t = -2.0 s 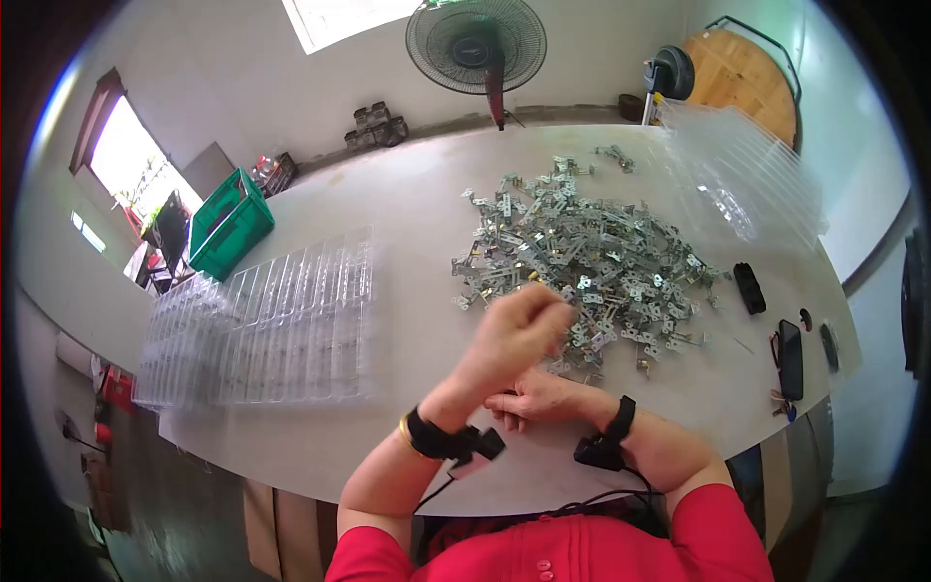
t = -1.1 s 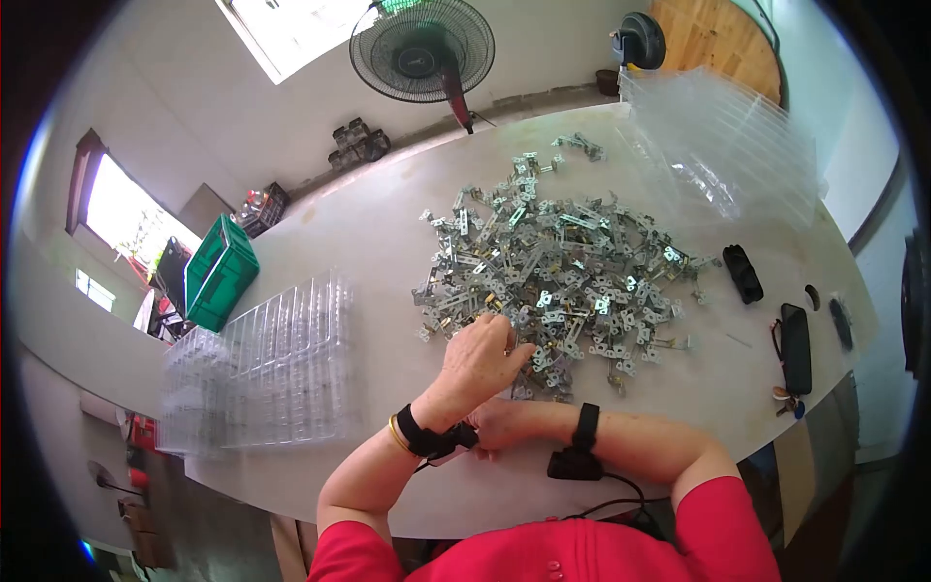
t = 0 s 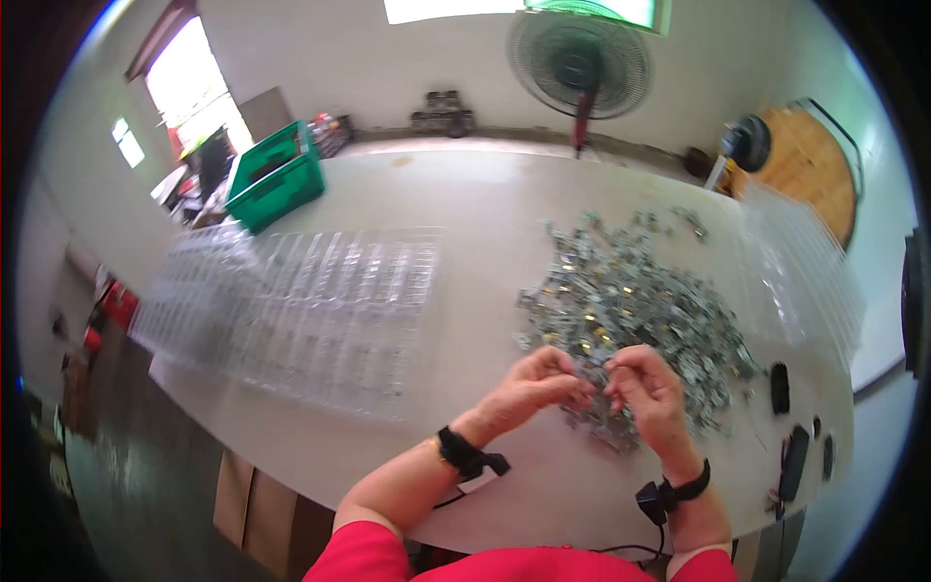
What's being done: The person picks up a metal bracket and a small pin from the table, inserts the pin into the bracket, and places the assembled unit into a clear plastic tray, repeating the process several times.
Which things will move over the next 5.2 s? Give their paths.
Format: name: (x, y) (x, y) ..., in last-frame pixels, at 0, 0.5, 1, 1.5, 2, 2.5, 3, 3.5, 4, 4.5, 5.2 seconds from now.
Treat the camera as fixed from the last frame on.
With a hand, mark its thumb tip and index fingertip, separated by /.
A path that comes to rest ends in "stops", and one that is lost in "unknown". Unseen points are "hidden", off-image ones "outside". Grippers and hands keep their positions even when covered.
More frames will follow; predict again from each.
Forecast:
slotted metal bracket: (589, 396) (581, 389) (546, 381) (547, 379) (546, 383) (561, 375) (569, 393) (539, 377) (546, 381) (555, 391) (565, 404)
thin metal pin tool: (566, 409) (594, 367) (598, 340) (576, 359) (576, 364) (576, 370) (578, 368) (580, 365) (579, 367) (583, 371) hidden
left hand: (572, 380)/(571, 367) (571, 386)/(585, 372) (549, 354)/(564, 355) (548, 354)/(563, 355) (551, 357)/(564, 358) (566, 373)/(571, 367) (582, 396)/(578, 392) (545, 349)/(555, 355) (549, 357)/(559, 359) (562, 368)/(567, 373) (582, 397)/(571, 392)
right hand: (619, 370)/(614, 365) (601, 375)/(599, 371) (606, 352)/(604, 347) (590, 370)/(590, 368) (589, 376)/(592, 369) (585, 376)/(582, 365) (589, 380)/(590, 372) (594, 372)/(595, 370) (592, 379)/(595, 379) (593, 378)/(593, 375) (591, 377)/(591, 384)

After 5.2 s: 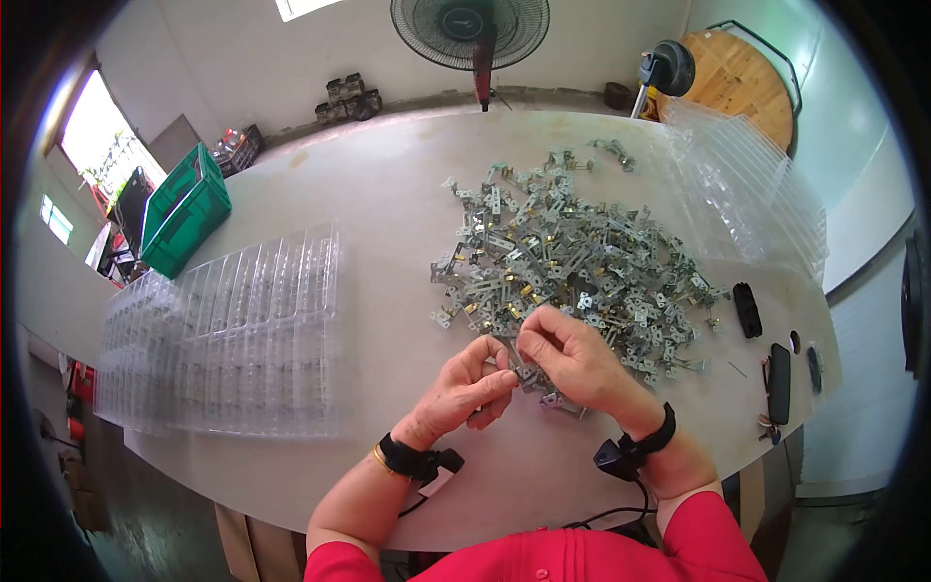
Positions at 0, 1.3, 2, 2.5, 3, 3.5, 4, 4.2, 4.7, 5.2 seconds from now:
slotted metal bracket: (498, 381) (465, 342) (483, 359) (489, 368) (492, 362) (480, 358) (480, 358) (479, 362) (504, 362) (522, 381)
left hand: (513, 371)/(502, 367) (446, 324)/(467, 315) (478, 339)/(491, 340) (493, 355)/(500, 355) (510, 367)/(509, 361) (475, 335)/(492, 346) (473, 338)/(490, 345) (474, 338)/(490, 344) (497, 364)/(506, 356) (519, 390)/(522, 378)
right hand: (520, 346)/(524, 352) (519, 337)/(518, 344) (513, 351)/(517, 351) (516, 355)/(516, 335) (519, 354)/(520, 349) (530, 337)/(530, 336) (525, 341)/(527, 341) (528, 340)/(530, 333) (525, 335)/(515, 343) (519, 355)/(520, 349)

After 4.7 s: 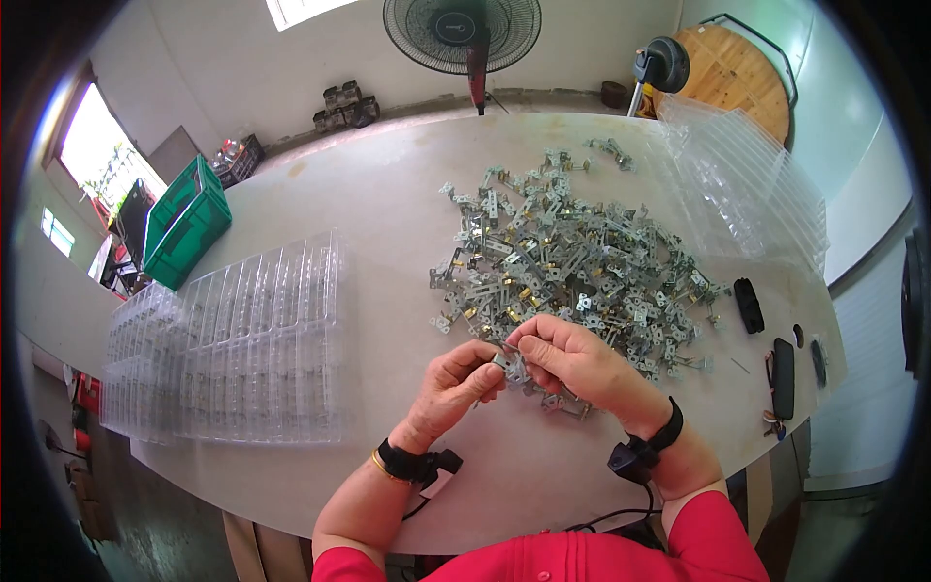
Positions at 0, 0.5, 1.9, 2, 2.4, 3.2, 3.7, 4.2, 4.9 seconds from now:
slotted metal bracket: (503, 365) (521, 384) (483, 327) (474, 326) (464, 334) (490, 349) (499, 362) (507, 368) (536, 343)
left hand: (495, 368)/(505, 360) (519, 393)/(522, 381) (465, 346)/(482, 317) (453, 338)/(473, 313) (452, 337)/(466, 318) (483, 354)/(492, 346) (492, 362)/(498, 354) (497, 373)/(508, 368) (533, 369)/(535, 333)
right hand: (522, 339)/(513, 347) (517, 358)/(518, 352) (529, 319)/(526, 321) (520, 328)/(518, 330) (505, 346)/(501, 350) (520, 352)/(513, 339) (518, 354)/(524, 350) (526, 335)/(526, 331) (549, 319)/(550, 326)

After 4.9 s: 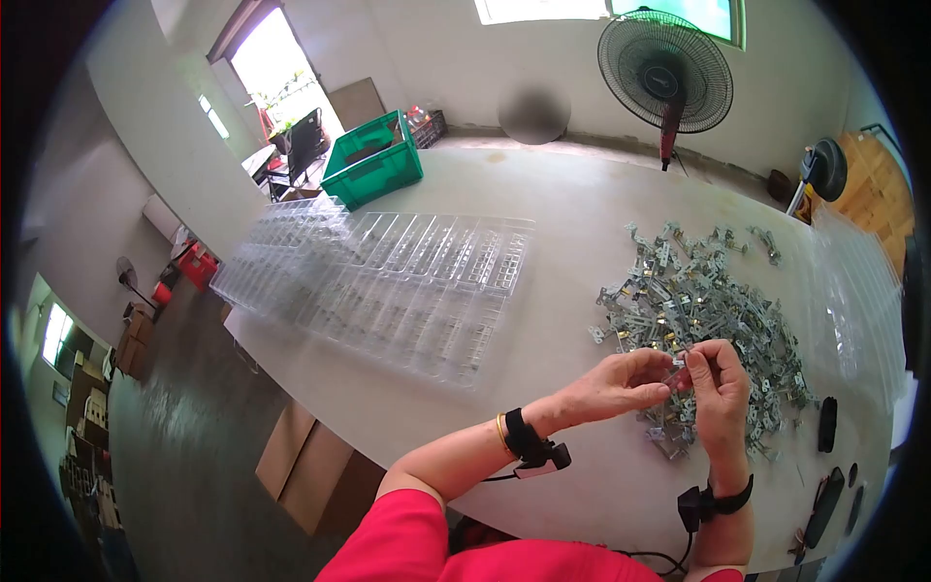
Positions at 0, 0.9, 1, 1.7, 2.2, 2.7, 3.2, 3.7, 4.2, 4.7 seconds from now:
slotted metal bracket: (675, 370) (572, 250) (522, 219) (370, 226) (377, 234) hidden hidden hidden hidden hidden
thin metal pin tool: hidden hidden hidden (550, 445) (549, 443) (548, 444) (553, 457) (550, 471) stops
left hand: (667, 387)/(673, 365) (567, 265)/(564, 258) (514, 232)/(512, 228) (363, 233)/(360, 230) (368, 241)/(367, 237) (420, 212)/(417, 212) (674, 327)/(672, 318) (695, 371)/(696, 355) (699, 377)/(697, 365) (692, 358)/(688, 353)
right hand: (693, 352)/(691, 359) (651, 379)/(649, 386) (604, 413)/(605, 419) (557, 447)/(561, 447) (555, 446)/(558, 447) (556, 448)/(557, 445) (562, 463)/(566, 457) (559, 473)/(564, 466) stops

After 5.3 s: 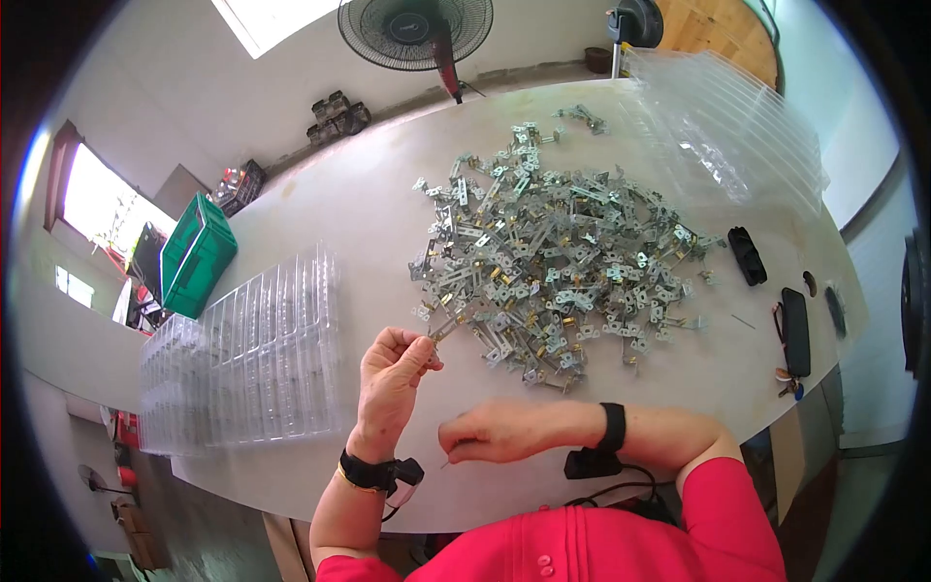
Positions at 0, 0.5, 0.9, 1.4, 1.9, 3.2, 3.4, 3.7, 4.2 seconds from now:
slotted metal bracket: (447, 327) (481, 336) (486, 345) (465, 347) (462, 385) (459, 355) (464, 356) (469, 367) (439, 359)
thin metal pin tool: (445, 464) (504, 297) (499, 303) (477, 310) (462, 351) (468, 344) (468, 345) (476, 351) (474, 330)
left hand: (423, 341)/(419, 342) (449, 356)/(444, 355) (459, 358)/(456, 356) (424, 339)/(437, 337) (456, 361)/(491, 370) (458, 351)/(467, 347) (465, 355)/(472, 350) (477, 365)/(481, 356) (433, 341)/(446, 340)
right hand: (455, 462)/(459, 453) (513, 309)/(517, 304) (504, 311)/(509, 305) (488, 313)/(491, 303) (476, 351)/(473, 344) (478, 346)/(480, 328) (477, 347)/(480, 339) (482, 344)/(488, 343) (485, 335)/(489, 334)

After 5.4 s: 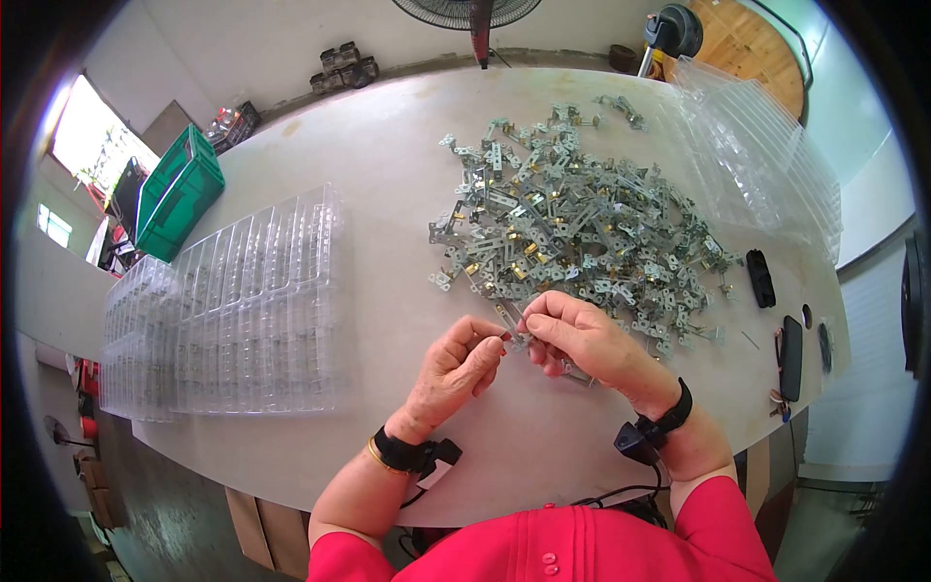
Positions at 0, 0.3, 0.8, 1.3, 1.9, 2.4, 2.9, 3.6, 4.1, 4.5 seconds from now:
slotted metal bracket: (505, 342) (524, 355) (490, 344) (483, 315) (482, 344) (482, 342) (495, 335) (489, 348) (479, 344) (494, 342)
thin metal pin tool: (519, 317) (536, 302) (514, 335) (511, 335) (507, 335) (505, 334) (509, 334) (529, 305) (511, 319) (515, 326)
left hand: (495, 338)/(504, 339) (510, 357)/(519, 356) (471, 321)/(502, 331) (462, 323)/(482, 290) (469, 322)/(493, 332) (476, 325)/(493, 336) (493, 335)/(500, 342) (481, 328)/(495, 344) (467, 320)/(486, 337) (485, 335)/(497, 346)
right hand: (534, 316)/(522, 328) (537, 313)/(539, 321) (526, 350)/(528, 340) (539, 299)/(531, 308) (520, 334)/(523, 338) (521, 336)/(525, 337) (524, 332)/(521, 325) (538, 312)/(536, 319) (528, 324)/(528, 328) (527, 326)/(527, 330)

